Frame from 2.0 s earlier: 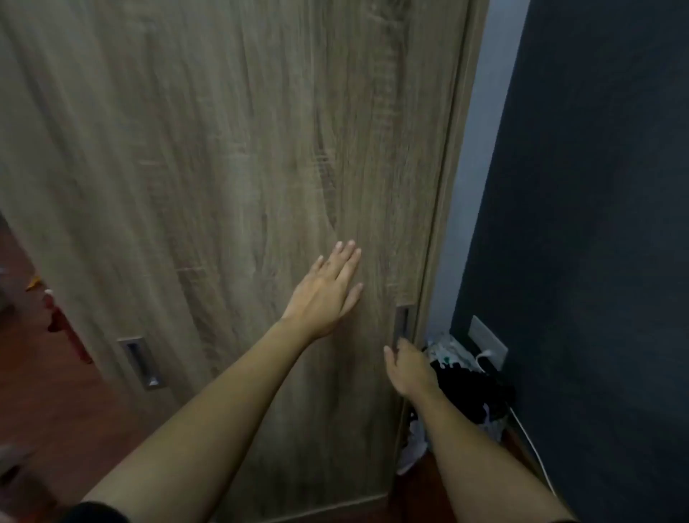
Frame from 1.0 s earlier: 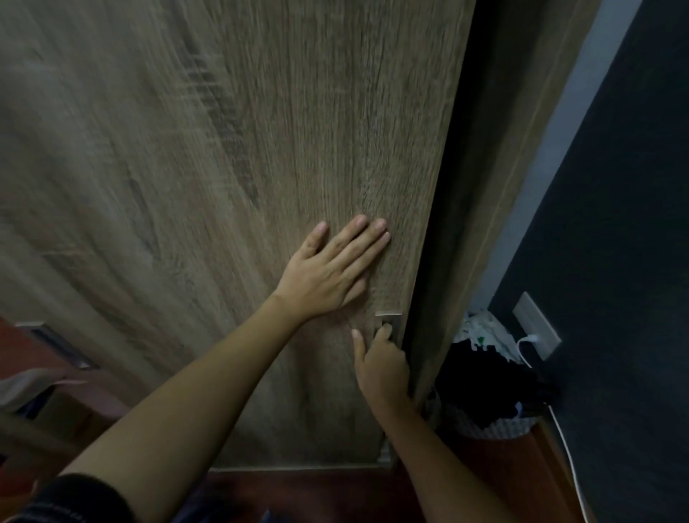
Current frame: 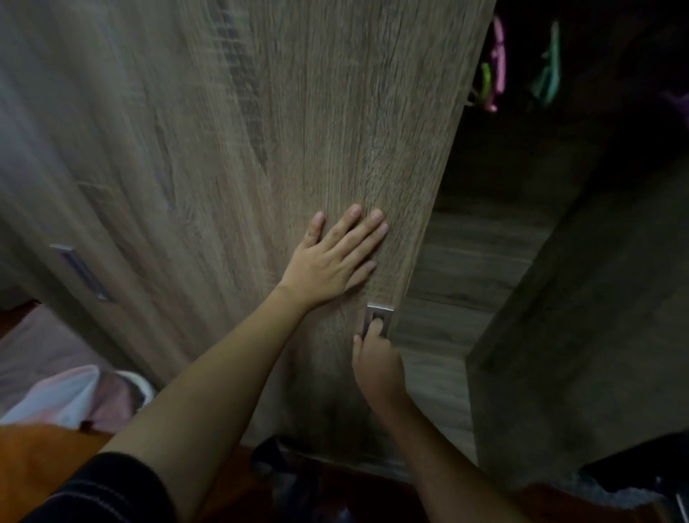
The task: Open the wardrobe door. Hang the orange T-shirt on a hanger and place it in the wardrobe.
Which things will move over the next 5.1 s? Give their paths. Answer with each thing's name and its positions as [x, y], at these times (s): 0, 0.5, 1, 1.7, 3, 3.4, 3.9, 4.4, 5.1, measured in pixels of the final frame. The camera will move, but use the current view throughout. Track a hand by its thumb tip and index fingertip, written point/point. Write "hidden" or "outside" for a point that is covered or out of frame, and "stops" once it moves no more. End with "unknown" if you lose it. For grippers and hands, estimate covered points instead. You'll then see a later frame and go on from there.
wooden sliding wardrobe door: [226, 183] [124, 170] [100, 86] stops
orange T-shirt: [48, 464] [48, 464] [48, 464] [95, 474] [348, 369] [420, 347] [433, 353] [421, 332] [499, 303]
lime green plastic hanger: [483, 84] [483, 84] [483, 84] [483, 84] [483, 84] [483, 84] [483, 84] [483, 84] [462, 51]
left hand: [373, 257]/[384, 222] [284, 246]/[284, 206] [235, 298]/[220, 248] outside [337, 325]/[299, 343] [388, 268]/[414, 266] [389, 255]/[410, 221] [400, 216]/[417, 213] [485, 17]/[466, 21]
right hand: [357, 331]/[373, 318] [284, 328]/[304, 305] [261, 339]/[265, 345] outside [467, 216]/[488, 232] [647, 238]/[637, 263] [635, 259]/[594, 226] [615, 250]/[587, 210] [608, 192]/[582, 156]

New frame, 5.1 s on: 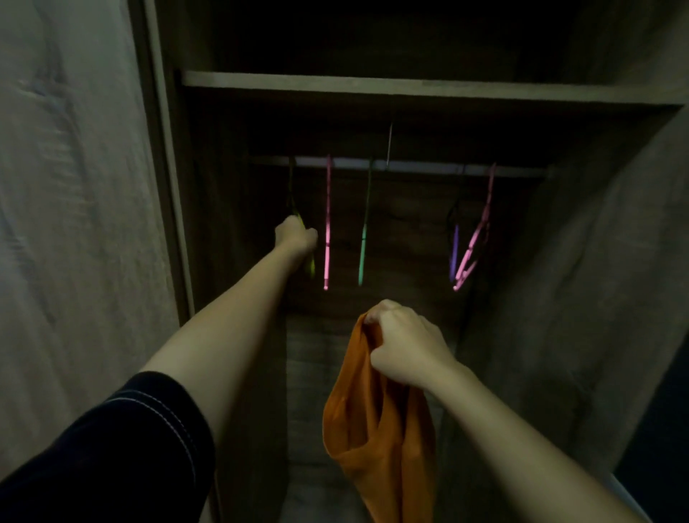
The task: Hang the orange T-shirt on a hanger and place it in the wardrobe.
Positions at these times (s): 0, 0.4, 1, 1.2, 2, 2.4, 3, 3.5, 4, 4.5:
orange T-shirt: [382, 431] [392, 436] [370, 496] [357, 518] [359, 479] outside outside outside outside outside
lime green plastic hanger: [305, 239] [289, 208] [261, 251] [253, 348] [276, 438] [304, 414] [291, 429] [358, 412] [351, 406] [282, 382]
left hand: [310, 223]/[303, 223] [290, 217]/[291, 215] [261, 295]/[259, 288] [228, 397]/[224, 383] [168, 509]/[174, 486] [205, 458]/[204, 433] outside/[335, 516] [224, 499]/[218, 503] [247, 450]/[235, 458] [196, 411]/[180, 428]
right hand: [374, 342]/[359, 316] [397, 343]/[381, 308] [368, 364]/[360, 321] [360, 387]/[352, 348] [338, 390]/[317, 352] [292, 395]/[302, 358] [292, 382]/[276, 336] [359, 388]/[336, 345] [368, 377]/[351, 333] [409, 397]/[417, 348]

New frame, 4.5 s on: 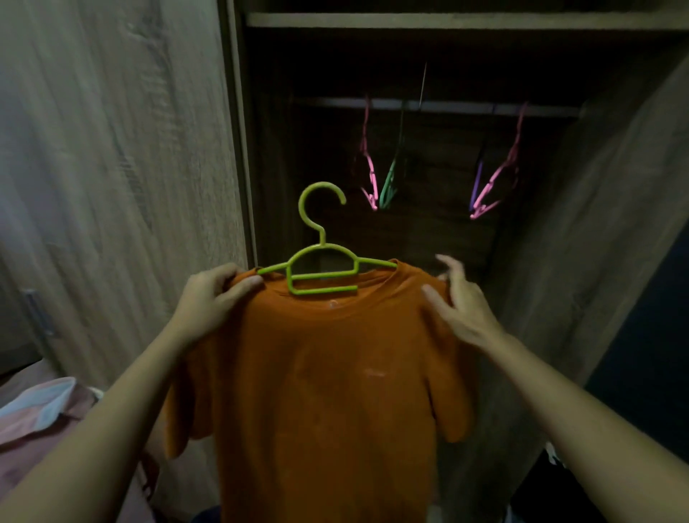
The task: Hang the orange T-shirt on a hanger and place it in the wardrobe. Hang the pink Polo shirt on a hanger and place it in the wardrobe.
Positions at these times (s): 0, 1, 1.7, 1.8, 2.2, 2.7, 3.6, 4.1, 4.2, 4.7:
orange T-shirt: [323, 394] [299, 386] [274, 366] [266, 369] [279, 325] [316, 277] [330, 270] [292, 248] stops
lime green plastic hanger: [323, 266] [303, 253] [288, 250] [294, 248] [292, 193] [324, 134] [329, 122] hidden hidden hidden
pink polo shirt: [38, 437] [38, 437] [38, 437] [38, 437] [38, 437] [38, 437] [38, 437] [38, 437] [38, 437] outside
left hand: [263, 277]/[251, 289] [231, 259]/[233, 262] [198, 266]/[201, 281] [206, 262]/[213, 272] [243, 224]/[240, 229] [335, 194]/[326, 148] [352, 186]/[325, 148] [179, 331]/[167, 305] [106, 381]/[92, 356] outside
right hand: [420, 285]/[431, 258] [386, 255]/[383, 270] [355, 248]/[357, 241] [352, 244]/[357, 227] [267, 209]/[275, 206] [308, 144]/[308, 154] [324, 134]/[328, 141] [216, 259]/[205, 267] [170, 305]/[159, 313] [65, 402]/[59, 405]

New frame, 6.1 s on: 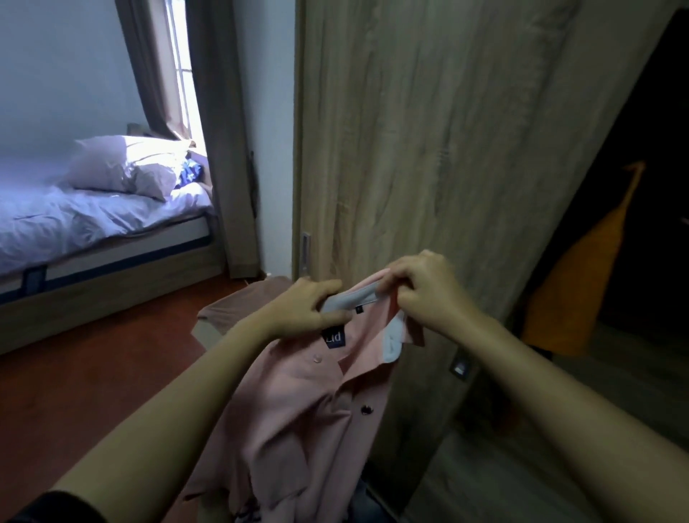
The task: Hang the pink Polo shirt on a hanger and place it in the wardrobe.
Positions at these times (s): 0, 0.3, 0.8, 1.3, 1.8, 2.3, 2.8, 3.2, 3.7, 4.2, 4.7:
pink polo shirt: [307, 415] [423, 431] [551, 483] [669, 494] outside outside outside outside outside [673, 483] outside
pink plastic hanger: outside outside outside outside outside outside outside outside outside [609, 308] [652, 356]
left hand: [357, 317]/[343, 311] [371, 319]/[377, 312] [447, 325]/[458, 310] [554, 318]/[595, 334] outside outside outside outside outside [582, 297]/[574, 293] [622, 347]/[618, 344]
right hand: [408, 284]/[382, 290] [553, 313]/[527, 311] outside/[673, 383] outside outside outside outside outside outside outside outside/[672, 329]

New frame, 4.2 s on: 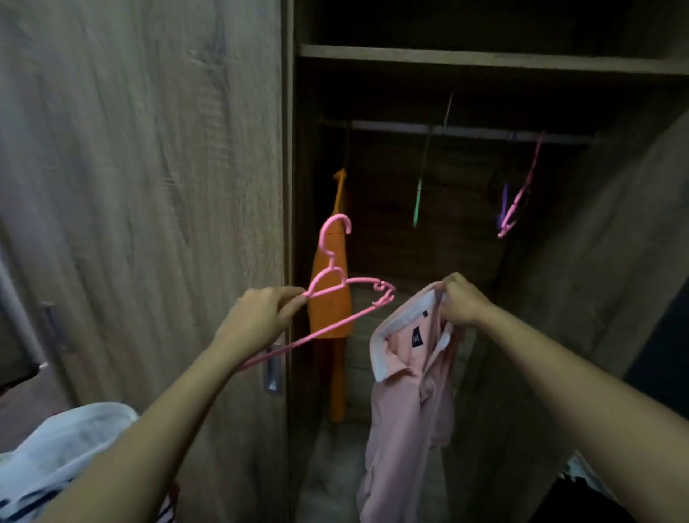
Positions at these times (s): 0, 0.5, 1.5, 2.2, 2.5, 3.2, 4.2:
pink polo shirt: [409, 404] [403, 388] [464, 404] [419, 417] [421, 411] [442, 412] [429, 389]
pink plastic hanger: [326, 293] [358, 321] [393, 290] [460, 317] [448, 316] [463, 287] [452, 243]
left hand: [302, 292]/[304, 289] [337, 323]/[342, 319] [381, 383]/[372, 361] [320, 345]/[328, 335] [320, 313]/[324, 306] [392, 303]/[373, 297] [354, 272]/[343, 275]
right hand: [446, 307]/[440, 297] [401, 310]/[374, 293] [413, 267]/[430, 269] [489, 309]/[486, 301] [470, 306]/[485, 311] [490, 283]/[492, 295] [525, 257]/[515, 250]

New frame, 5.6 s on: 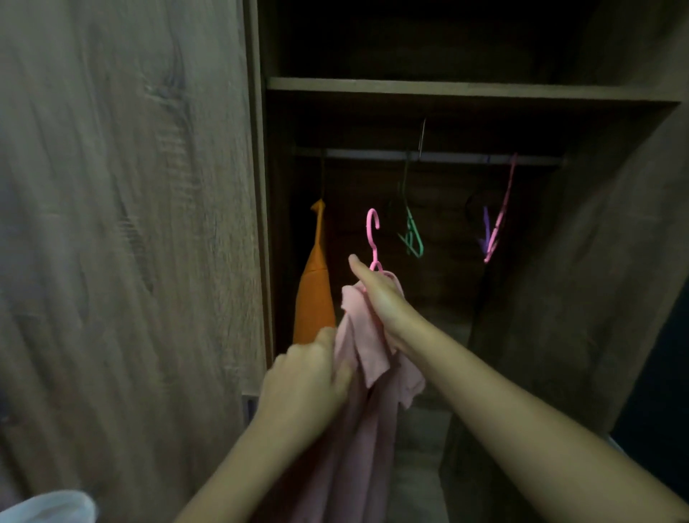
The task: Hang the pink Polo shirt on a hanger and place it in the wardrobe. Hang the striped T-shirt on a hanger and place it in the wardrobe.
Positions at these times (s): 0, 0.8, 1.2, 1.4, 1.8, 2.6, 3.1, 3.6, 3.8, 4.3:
pink polo shirt: [361, 415] [370, 296] [343, 296] [343, 300] [348, 349] stops
pink plastic hanger: [375, 259] [374, 174] [360, 181] [359, 179] [354, 187] stops
black and white striped T-shirt: [52, 509] [52, 509] [52, 509] [52, 509] [52, 509] [52, 509] outside outside outside outside
left hand: [360, 347]/[348, 327] [323, 238]/[311, 218] [332, 239]/[321, 216] [336, 240]/[317, 215] [300, 279]/[287, 254] outside outside outside [36, 520]/outside [122, 454]/[153, 439]
right hand: [348, 257]/[350, 278] [358, 199]/[359, 194] [343, 209]/[343, 209] [344, 203]/[342, 204] [322, 234]/[316, 217] [65, 513]/[56, 506] [84, 504]/[91, 506] [22, 445]/[2, 438] [154, 375]/[142, 354] [350, 388]/[337, 382]

